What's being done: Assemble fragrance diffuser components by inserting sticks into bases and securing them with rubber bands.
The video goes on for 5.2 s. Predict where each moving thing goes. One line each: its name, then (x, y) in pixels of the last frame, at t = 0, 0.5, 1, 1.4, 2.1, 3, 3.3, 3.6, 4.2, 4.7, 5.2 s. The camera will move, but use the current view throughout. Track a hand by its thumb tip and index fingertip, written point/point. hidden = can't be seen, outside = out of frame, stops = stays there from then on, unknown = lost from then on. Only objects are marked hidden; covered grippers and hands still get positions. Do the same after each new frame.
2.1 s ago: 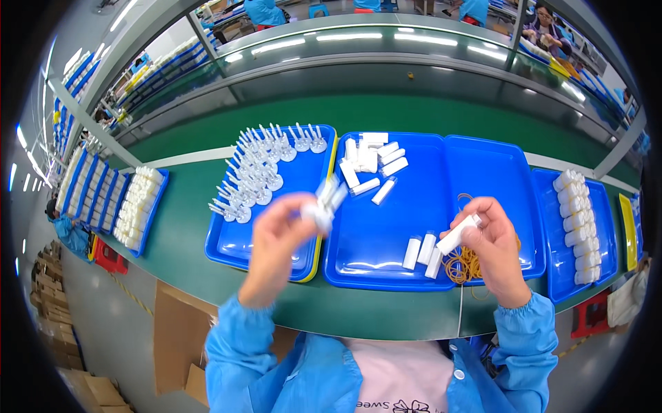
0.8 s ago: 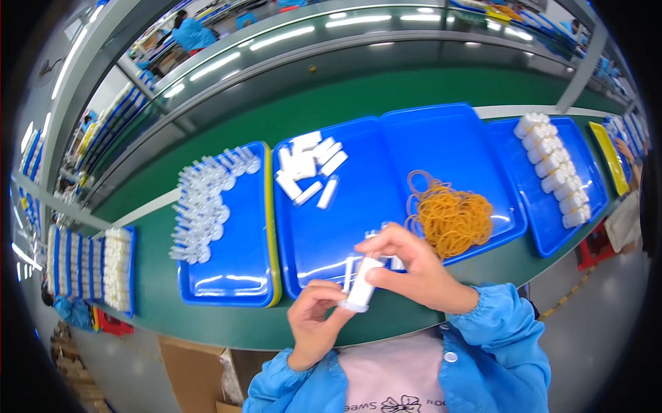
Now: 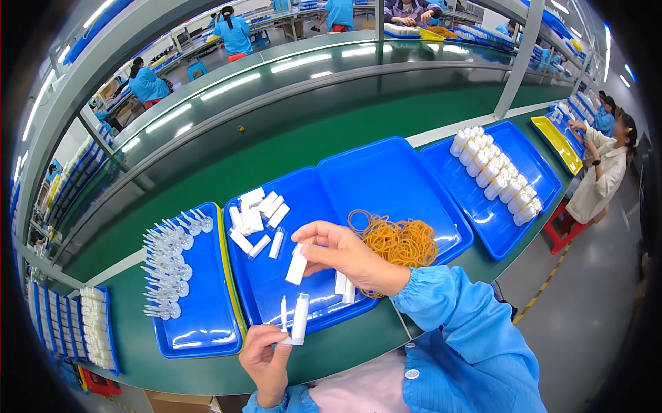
clear pronged diffuser base: (291, 339) (297, 341) (289, 336) (276, 329) (278, 331) (298, 340) (293, 331) (290, 329) (316, 341) (322, 339) (319, 334)
white diffuser stick in clear sleeve: (300, 317) (306, 320) (299, 317) (285, 306) hidden hidden hidden hidden (308, 315) (311, 314) (311, 310)
white diffuser stick in clear sleeve: (298, 263) (294, 285) (287, 314) (278, 305) (285, 308) (316, 320) (308, 308) hidden hidden hidden hidden
white diffuser stick in clear sleeve: (340, 282) hidden hidden hidden hidden (288, 317) (291, 308) (287, 306) (321, 317) (326, 315) (328, 314)
white diffuser stick in clear sleeve: (350, 291) (350, 291) (350, 291) (350, 291) (350, 291) (350, 291) (350, 291) (357, 299) (315, 271) (316, 283) (317, 312)
left hand: (289, 340)/(282, 334) (294, 342)/(290, 336) (286, 338)/(276, 330) (274, 333)/(266, 325) (279, 334)/(272, 326) (289, 334)/(277, 326) (290, 332)/(283, 324) (288, 331)/(284, 322) (310, 342)/(312, 335) (317, 344)/(321, 331) (319, 336)/(284, 310)
right hand: (302, 250)/(291, 241) (297, 271)/(283, 260) (292, 298)/(275, 279) (323, 294)/(316, 269) (315, 286)/(298, 264) (298, 307)/(284, 296) (330, 277)/(330, 256) (347, 290)/(351, 277) (322, 248)/(317, 238) (320, 262)/(314, 258) (321, 297)/(318, 291)

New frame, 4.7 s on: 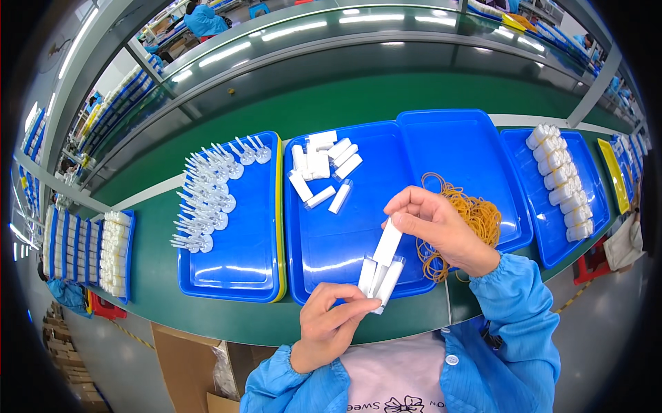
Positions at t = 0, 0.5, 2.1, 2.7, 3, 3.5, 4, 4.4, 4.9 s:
clear pronged diffuser base: (371, 307) (371, 301) (378, 310) (368, 305) (361, 294) (372, 303) (387, 318) (357, 340) (378, 317)
white diffuser stick in clear sleeve: (367, 277) (370, 272) (378, 283) (363, 280) (360, 287) (371, 300) (392, 318) (347, 316) (382, 316)
white diffuser stick in clear sleeve: hidden hidden (389, 286) (363, 280) (360, 287) (371, 300) (392, 318) (347, 316) (382, 316)
white diffuser stick in clear sleeve: (389, 282) (393, 282) (398, 293) (367, 281) (360, 287) (371, 300) (392, 318) (347, 316) (382, 316)
white diffuser stick in clear sleeve: (388, 244) (381, 276) (392, 287) (364, 282) (361, 289) (371, 301) (393, 319) (344, 318) (383, 317)
tan rubber band: hidden hidden hidden (467, 281) (482, 289) (472, 283) (389, 311) (390, 325) (388, 310)
left hand: (363, 310)/(376, 298) (367, 302)/(340, 266) (397, 316)/(369, 242) (334, 266)/(381, 262) (390, 306)/(387, 278) (400, 310)/(384, 259) (399, 319)/(392, 265) (324, 320)/(388, 290) (369, 320)/(378, 252)
right hand: (395, 221)/(385, 214) (386, 261)/(383, 252) (395, 275)/(390, 255) (468, 283)/(474, 281) (502, 274)/(497, 280) (459, 301)/(442, 300) (387, 339)/(376, 279) (465, 378)/(450, 372) (387, 334)/(376, 296)

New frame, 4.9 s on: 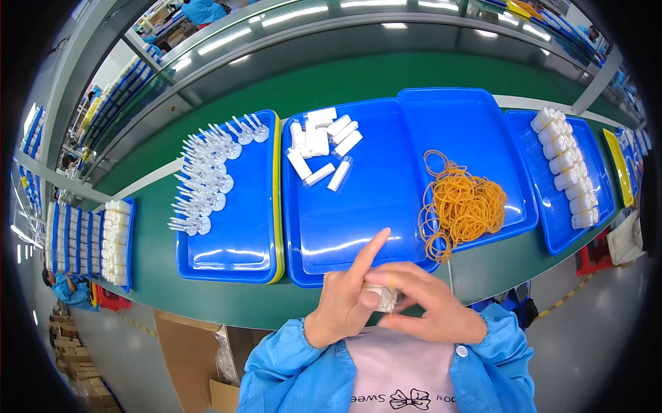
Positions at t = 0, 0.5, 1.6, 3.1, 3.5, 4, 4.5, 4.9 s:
clear pronged diffuser base: (379, 299) (378, 293) (501, 261) hidden hidden hidden hidden hidden
white diffuser stick in clear sleeve: (383, 298) (398, 297) (516, 257) hidden hidden hidden hidden hidden
white diffuser stick in clear sleeve: (383, 298) (398, 297) (516, 257) hidden hidden hidden hidden hidden
white diffuser stick in clear sleeve: (383, 298) (398, 297) (516, 257) hidden hidden hidden hidden hidden
white diffuser stick in clear sleeve: (383, 298) (398, 297) (516, 257) hidden hidden hidden hidden hidden
tan rubber band: (389, 292) (388, 295) (514, 258) hidden hidden hidden hidden hidden
clear pronged diffuser base: hidden hidden hidden (214, 187) (214, 187) (223, 184) (216, 180) (277, 268)
white diffuser stick in clear sleeve: (338, 125) (338, 125) (338, 125) hidden (353, 187) (352, 192) (354, 186) (357, 178)
white diffuser stick in clear sleeve: (344, 132) (344, 132) (344, 132) (341, 135) (349, 200) (353, 215) stops
white diffuser stick in clear sleeve: (348, 142) (348, 142) (348, 142) (332, 146) (328, 238) stops
white diffuser stick in clear sleeve: (320, 174) (320, 174) (320, 174) (320, 174) (320, 174) (320, 174) (316, 197) (312, 179)
left hand: (368, 302)/(379, 231) (414, 320)/(411, 246) (356, 274)/(368, 240) (266, 299)/(304, 283) (218, 295)/(253, 276) (233, 194)/(230, 183) (222, 187)/(216, 179) (286, 270)/(279, 258)
right hand: (387, 317)/(376, 276) (393, 314)/(396, 285) (515, 261)/(521, 243) (362, 131)/(341, 124) (370, 183)/(351, 170) (358, 189)/(347, 187) (353, 201)/(336, 202) (356, 172)/(351, 146)

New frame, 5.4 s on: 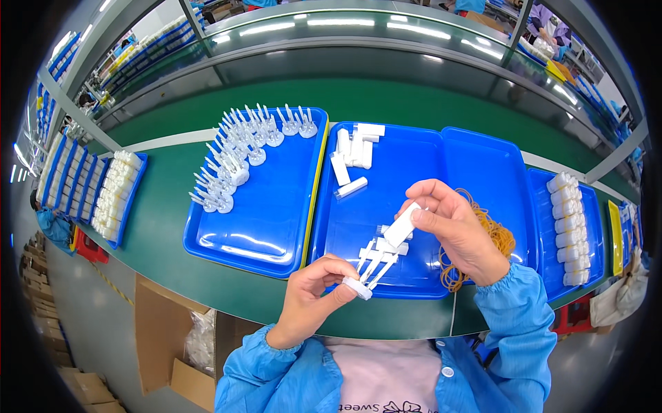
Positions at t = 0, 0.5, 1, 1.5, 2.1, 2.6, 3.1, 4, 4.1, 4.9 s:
clear pronged diffuser base: (358, 286) (364, 282) (343, 269) (365, 277) (368, 278) (336, 263) (345, 274) (367, 286) (367, 286) (371, 297)
white diffuser stick in clear sleeve: (402, 225) (383, 258) (351, 243) (384, 255) (386, 259) hidden hidden hidden hidden hidden
white diffuser stick in clear sleeve: (387, 227) (387, 224) (386, 221) (389, 213) (390, 233) (348, 239) (361, 257) (387, 272) (387, 272) hidden
white diffuser stick in clear sleeve: (393, 247) (393, 247) (393, 247) (393, 247) (393, 247) (393, 247) (387, 207) (392, 223) (392, 223) (384, 265)
left hand: (355, 289)/(356, 277) (361, 283)/(355, 265) (339, 274)/(333, 260) (361, 281)/(367, 272) (361, 284)/(371, 271) (335, 267)/(329, 255) (341, 278)/(340, 268) (363, 290)/(370, 279) (363, 291)/(370, 279) (367, 303)/(370, 289)
right hand: (412, 214)/(407, 194) (391, 251)/(382, 233) (386, 229)/(387, 214) (386, 194)/(381, 190) (393, 211)/(384, 210) (387, 235)/(377, 213) (389, 213)/(381, 189) (401, 206)/(392, 199) (401, 207)/(393, 200) (387, 260)/(382, 248)

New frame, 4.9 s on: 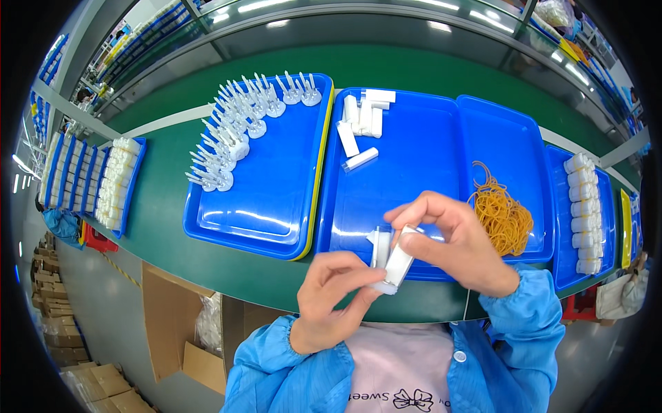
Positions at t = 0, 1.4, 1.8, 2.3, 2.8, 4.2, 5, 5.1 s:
clear pronged diffuser base: (384, 286) (381, 271) (381, 273) (399, 289) (404, 296) (383, 272) (383, 250) (383, 279)
white diffuser stick in clear sleeve: hidden (374, 239) (373, 239) (398, 253) (407, 263) (384, 267) (381, 239) (379, 246)
white diffuser stick in clear sleeve: hidden hidden hidden hidden hidden (384, 267) (381, 239) (379, 246)
white diffuser stick in clear sleeve: (401, 257) (399, 245) (401, 244) (425, 262) (433, 274) (402, 267) (443, 250) (435, 260)
white diffuser stick in clear sleeve: hidden (406, 181) (439, 176) (441, 214) (440, 238) (390, 267) (395, 242) (391, 249)
tan rubber band: hidden hidden hidden hidden hidden (484, 184) (425, 258) (382, 260)
left hand: (379, 288)/(382, 274) (367, 278)/(384, 262) (366, 278)/(384, 262) (380, 297)/(407, 285) (386, 305)/(412, 298) (417, 293)/(412, 242) (405, 267)/(405, 229) (385, 256)/(401, 221)
right hand: (402, 241)/(396, 227) (403, 165)/(398, 149) (426, 176)/(426, 164) (438, 222)/(429, 219) (437, 248)/(427, 244) (481, 192)/(485, 192) (443, 269)/(454, 261) (436, 311)/(442, 303)

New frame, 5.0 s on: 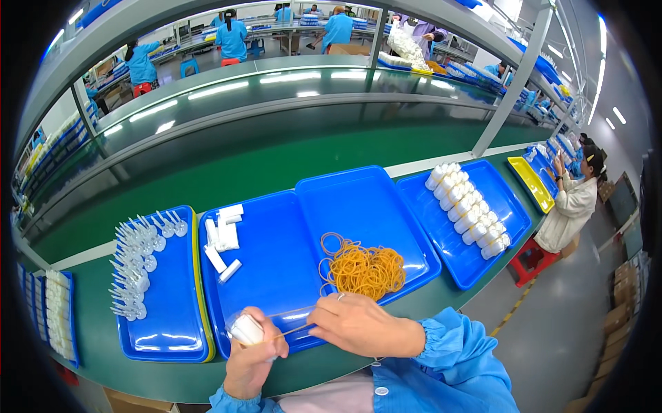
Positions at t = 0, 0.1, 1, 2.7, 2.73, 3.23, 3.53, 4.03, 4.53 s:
clear pronged diffuser base: (251, 337) (265, 356) (356, 315) hidden hidden hidden hidden hidden hidden
white diffuser stick in clear sleeve: (246, 329) (250, 334) (375, 311) hidden hidden hidden hidden hidden hidden
white diffuser stick in clear sleeve: (246, 329) (250, 334) (375, 311) hidden hidden hidden hidden hidden hidden
white diffuser stick in clear sleeve: (246, 329) (250, 334) (375, 311) hidden hidden hidden hidden hidden hidden
white diffuser stick in clear sleeve: (246, 329) (250, 334) (375, 311) hidden hidden hidden hidden hidden hidden
tan rubber band: (290, 331) (257, 344) (373, 311) hidden hidden hidden hidden hidden hidden
white diffuser stick in clear sleeve: hidden hidden hidden hidden hidden hidden (260, 250) (277, 265) (277, 265)
white diffuser stick in clear sleeve: hidden hidden hidden hidden hidden hidden (275, 238) (296, 270) (296, 270)
white diffuser stick in clear sleeve: hidden hidden hidden hidden hidden hidden (210, 242) (210, 242) (247, 289)
clear pronged diffuser base: hidden hidden hidden hidden hidden (134, 312) (134, 312) (131, 308) (160, 347)
left hand: (271, 344)/(264, 316) (254, 341)/(264, 310) (298, 355)/(280, 321) (218, 341)/(205, 324) (214, 343)/(203, 327) (168, 357)/(158, 348) (173, 359)/(163, 349) (142, 316)/(130, 300) (163, 351)/(153, 341)
right hand: (313, 334)/(319, 325) (316, 367)/(320, 359) (376, 321)/(377, 296) (273, 281)/(257, 261) (269, 272)/(253, 250) (242, 236)/(220, 228) (270, 260)/(252, 262) (242, 246)/(236, 244) (284, 275)/(276, 271)

